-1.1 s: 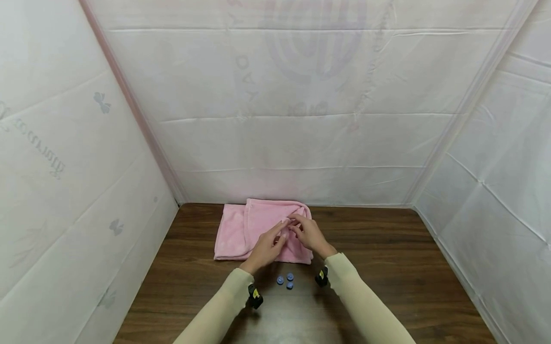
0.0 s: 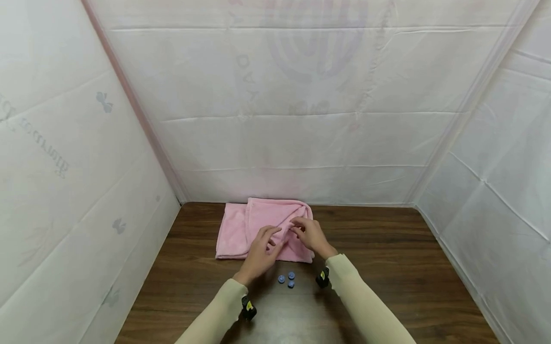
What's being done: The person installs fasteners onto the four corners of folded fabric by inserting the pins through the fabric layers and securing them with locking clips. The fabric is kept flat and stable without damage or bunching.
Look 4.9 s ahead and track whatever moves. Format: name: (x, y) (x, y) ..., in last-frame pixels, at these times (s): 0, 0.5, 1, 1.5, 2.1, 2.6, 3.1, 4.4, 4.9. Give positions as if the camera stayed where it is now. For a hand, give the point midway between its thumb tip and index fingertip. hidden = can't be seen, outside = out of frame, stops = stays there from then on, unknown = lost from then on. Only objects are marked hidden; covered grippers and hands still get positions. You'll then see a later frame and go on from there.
round blue fastener clip: (282, 279) (282, 279) (282, 278) (281, 270) (275, 244) (280, 235) (282, 233) stops
left hand: (275, 238) (279, 276) (279, 282) (277, 270) (270, 244) (275, 236) (277, 233) stops

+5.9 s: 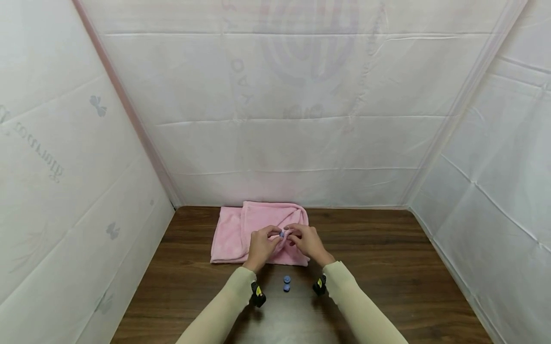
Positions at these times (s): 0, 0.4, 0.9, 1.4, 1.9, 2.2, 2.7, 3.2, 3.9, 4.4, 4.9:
left hand: (275, 234) (275, 235) (278, 248) (270, 236) (252, 213) (246, 209) (241, 214) (240, 217) (235, 219) (229, 230) (228, 240)
right hand: (279, 234) (280, 234) (280, 235) (283, 230) (289, 235) (290, 237) (293, 240) (296, 239) (306, 233) (309, 239) (309, 242)

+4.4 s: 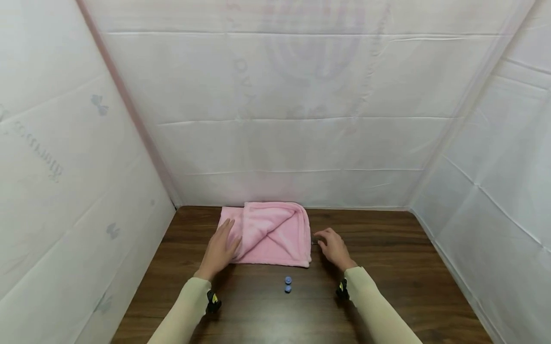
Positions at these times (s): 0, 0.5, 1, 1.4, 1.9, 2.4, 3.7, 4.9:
left hand: (230, 230) (229, 241) (232, 242) (249, 235) (291, 253) (297, 269) (296, 261) (280, 233)
right hand: (310, 240) (310, 243) (314, 245) (316, 244) (321, 244) (323, 245) (324, 247) (293, 234)

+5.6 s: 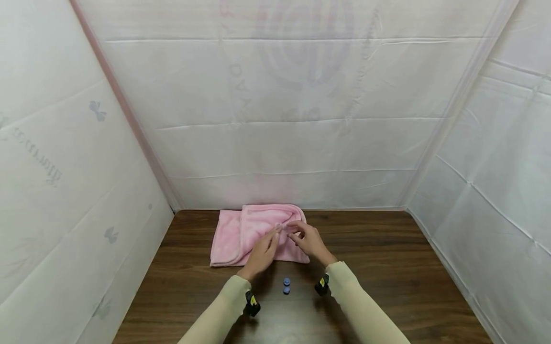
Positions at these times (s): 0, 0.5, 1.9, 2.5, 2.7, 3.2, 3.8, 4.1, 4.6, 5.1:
left hand: (274, 231) (274, 231) (277, 234) (277, 235) (278, 236) (277, 238) (284, 271) (288, 286) (287, 287) (282, 284)
right hand: (281, 231) (279, 231) (276, 234) (276, 236) (275, 237) (276, 240) stops

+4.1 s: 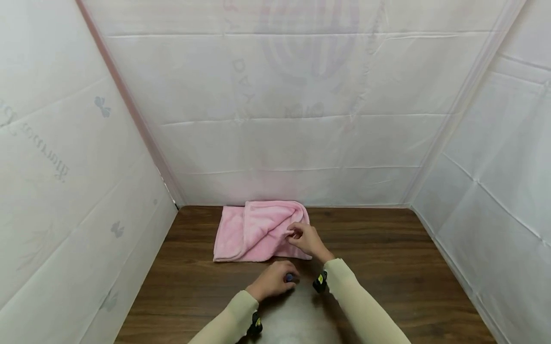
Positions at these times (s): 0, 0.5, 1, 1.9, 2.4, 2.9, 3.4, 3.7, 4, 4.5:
round blue fastener clip: (290, 277) (289, 278) (286, 275) (281, 270) (275, 255) (269, 239) (274, 235) stops
left hand: (290, 282) (290, 283) (284, 280) (279, 272) (271, 249) (267, 239) (270, 235) stops

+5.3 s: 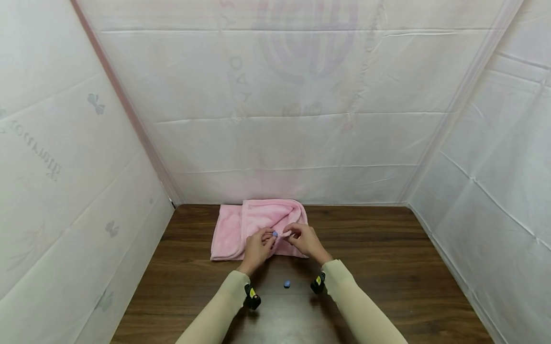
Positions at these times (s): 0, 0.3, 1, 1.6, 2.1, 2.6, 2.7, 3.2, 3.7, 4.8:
left hand: (268, 235) (269, 236) (269, 234) (270, 233) (272, 245) (265, 234) (261, 228) (246, 208) (239, 211) (233, 220)
right hand: (277, 237) (277, 237) (276, 236) (276, 237) (275, 235) (277, 228) (279, 227) (282, 232) (283, 234) (298, 234)

